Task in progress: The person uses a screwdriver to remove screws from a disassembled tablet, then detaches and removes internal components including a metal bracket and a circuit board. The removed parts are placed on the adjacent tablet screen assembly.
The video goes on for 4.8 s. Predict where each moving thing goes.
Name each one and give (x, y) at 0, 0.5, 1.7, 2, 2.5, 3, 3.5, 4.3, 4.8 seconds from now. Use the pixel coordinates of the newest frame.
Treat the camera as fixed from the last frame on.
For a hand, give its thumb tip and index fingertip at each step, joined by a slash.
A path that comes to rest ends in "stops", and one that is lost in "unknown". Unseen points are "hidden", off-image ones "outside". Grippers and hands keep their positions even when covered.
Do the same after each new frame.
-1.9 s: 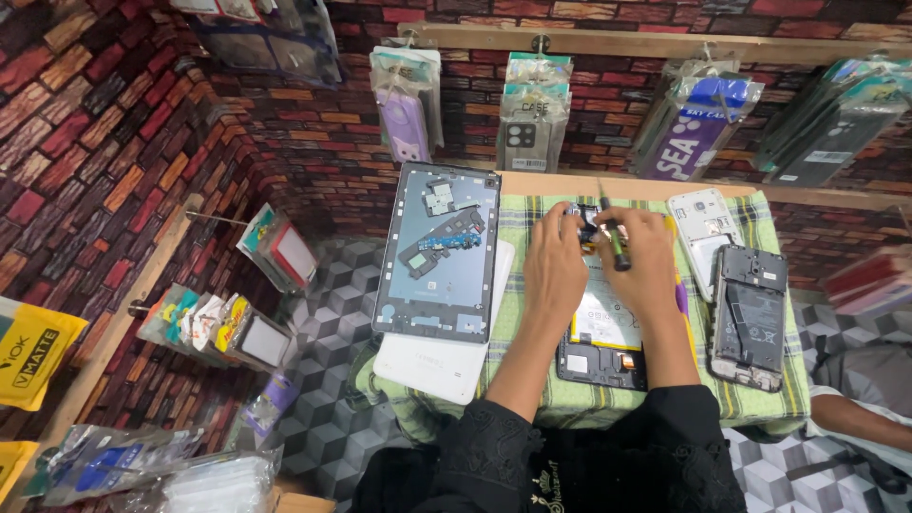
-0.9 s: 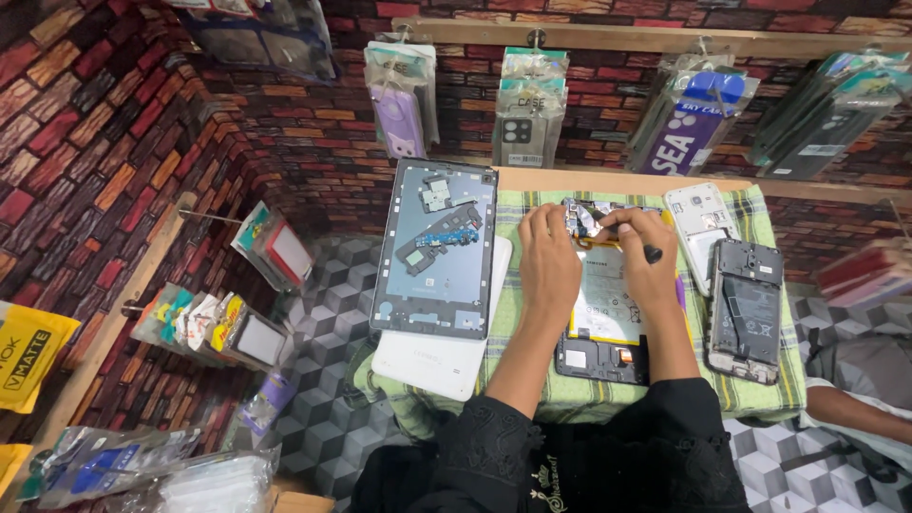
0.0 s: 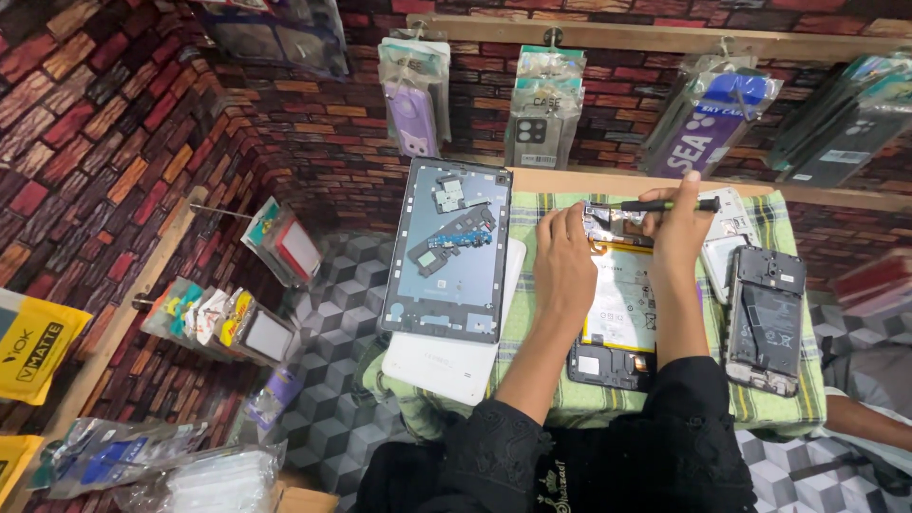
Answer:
black and green screwdriver: (660, 205) (678, 208) (645, 204) (653, 210) (719, 204) (746, 249) (761, 254) (769, 246) (749, 233)
left hand: (575, 244)/(576, 206) (577, 241)/(579, 199) (580, 240)/(579, 202) (579, 240)/(580, 203) (579, 237)/(580, 204) (585, 229)/(580, 198) (583, 216)/(581, 199) (565, 226)/(572, 204) (572, 218)/(575, 205)
right hand: (699, 165)/(653, 195) (660, 186)/(668, 175) (654, 214)/(640, 194) (662, 216)/(651, 199) (703, 200)/(717, 187) (733, 241)/(751, 227) (750, 244)/(767, 234) (760, 232)/(773, 221) (737, 225)/(742, 214)

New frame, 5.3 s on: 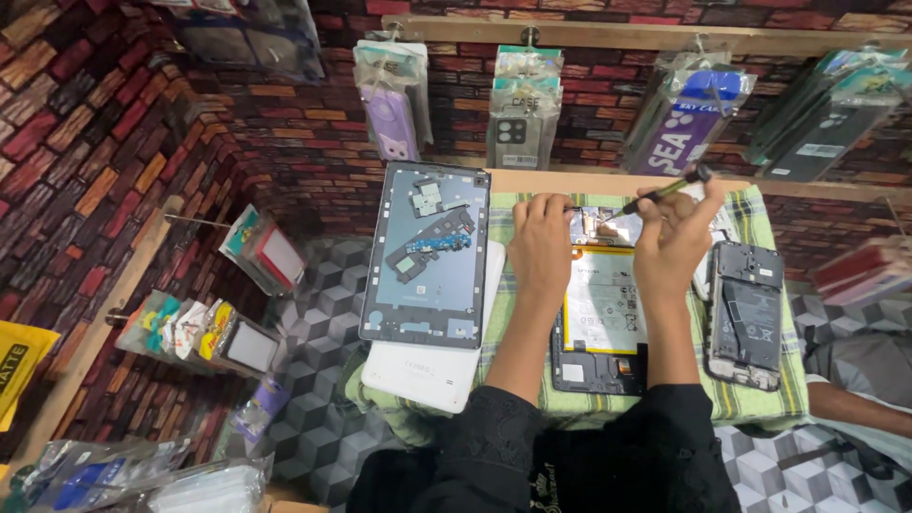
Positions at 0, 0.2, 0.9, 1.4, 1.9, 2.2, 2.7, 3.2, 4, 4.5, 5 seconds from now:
black and green screwdriver: (661, 192) (653, 186) (656, 193) (670, 200) (668, 198) (665, 202) (664, 203) (669, 205) (666, 203) (660, 201) (685, 205)
left hand: (573, 214)/(568, 206) (574, 214)/(571, 208) (574, 214)/(571, 210) (572, 215)/(569, 208) (572, 216)/(569, 210) (572, 216)/(569, 209) (572, 216)/(569, 208) (570, 216)/(567, 209) (569, 218)/(563, 203) (559, 223)/(562, 203) (607, 225)/(602, 205)
right hand: (649, 200)/(697, 169) (645, 198)/(699, 159) (647, 202)/(702, 172) (660, 205)/(708, 179) (653, 206)/(704, 182) (657, 211)/(704, 179) (656, 210)/(702, 191) (664, 211)/(711, 188) (652, 212)/(705, 195) (641, 208)/(701, 179) (654, 211)/(739, 197)

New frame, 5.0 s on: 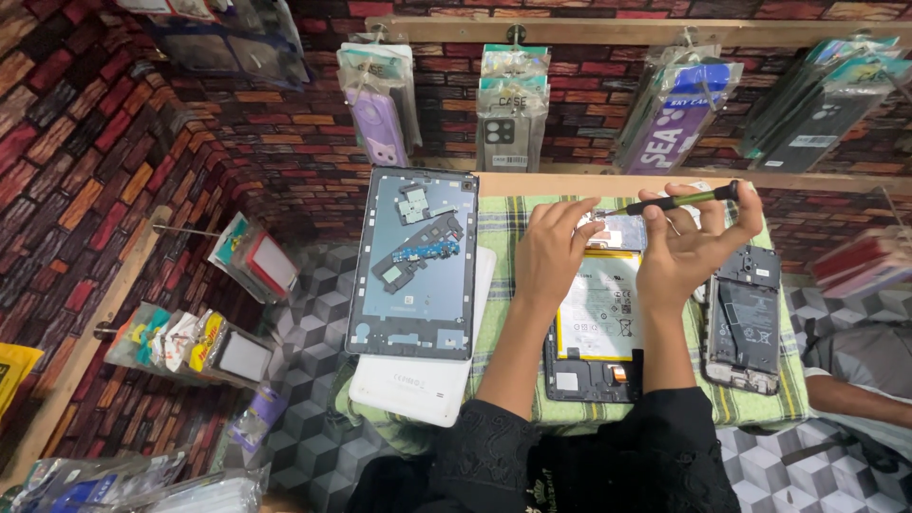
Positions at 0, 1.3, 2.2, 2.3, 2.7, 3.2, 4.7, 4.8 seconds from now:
black and green screwdriver: (678, 201) (672, 199) (686, 210) (690, 212) (703, 211) (705, 207) (769, 220) (776, 238)
blue main circuit board with metal shields: (610, 232) (610, 232) (617, 227) (619, 221) (546, 187) (433, 228) (425, 227) (425, 227)
left hand: (600, 223)/(595, 204) (440, 289)/(439, 262) (592, 212)/(588, 210) (594, 208)/(589, 201) (518, 195)/(517, 183) (417, 205)/(410, 203) (582, 267)/(580, 248) (583, 266)/(580, 248)
right hand: (648, 208)/(733, 192) (647, 203)/(723, 188) (658, 210)/(738, 202) (662, 211)/(746, 207) (671, 211)/(755, 215) (679, 203)/(763, 209) (764, 213)/(835, 241) (773, 229)/(845, 256)

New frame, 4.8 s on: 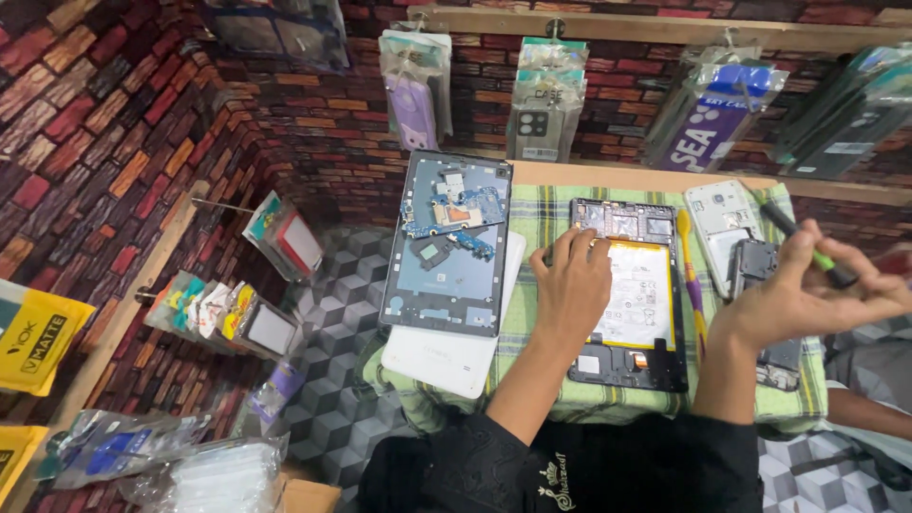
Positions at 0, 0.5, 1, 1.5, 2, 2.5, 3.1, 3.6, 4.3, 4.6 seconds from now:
black and green screwdriver: (805, 244) (727, 302) (702, 304) (710, 307) (710, 307) (710, 307) (710, 307) hidden hidden hidden
blue main circuit board with metal shields: (453, 214) (453, 214) (453, 214) (453, 214) (453, 214) (453, 214) (465, 207) (609, 178) (615, 217) (615, 214)
yellow and purple toothbrush: (693, 282) (693, 282) (693, 282) (693, 282) (692, 250) (604, 195) (501, 187) (674, 173) (667, 217) (666, 220)
left hand: (604, 263)/(603, 244) (604, 259)/(602, 239) (604, 256)/(602, 238) (602, 250)/(598, 221) (613, 251)/(600, 219) (613, 257)/(602, 228) (623, 260)/(613, 229) (616, 251)/(602, 223) (603, 253)/(581, 216) (598, 253)/(587, 225)
right hand: (801, 236)/(875, 266) (709, 286)/(724, 283) (682, 289)/(696, 275) (608, 244)/(610, 212) (690, 271)/(715, 256) (599, 210)/(610, 183) (509, 226)/(498, 172) (641, 216)/(660, 158) (664, 234)/(652, 206) (656, 228)/(651, 207)

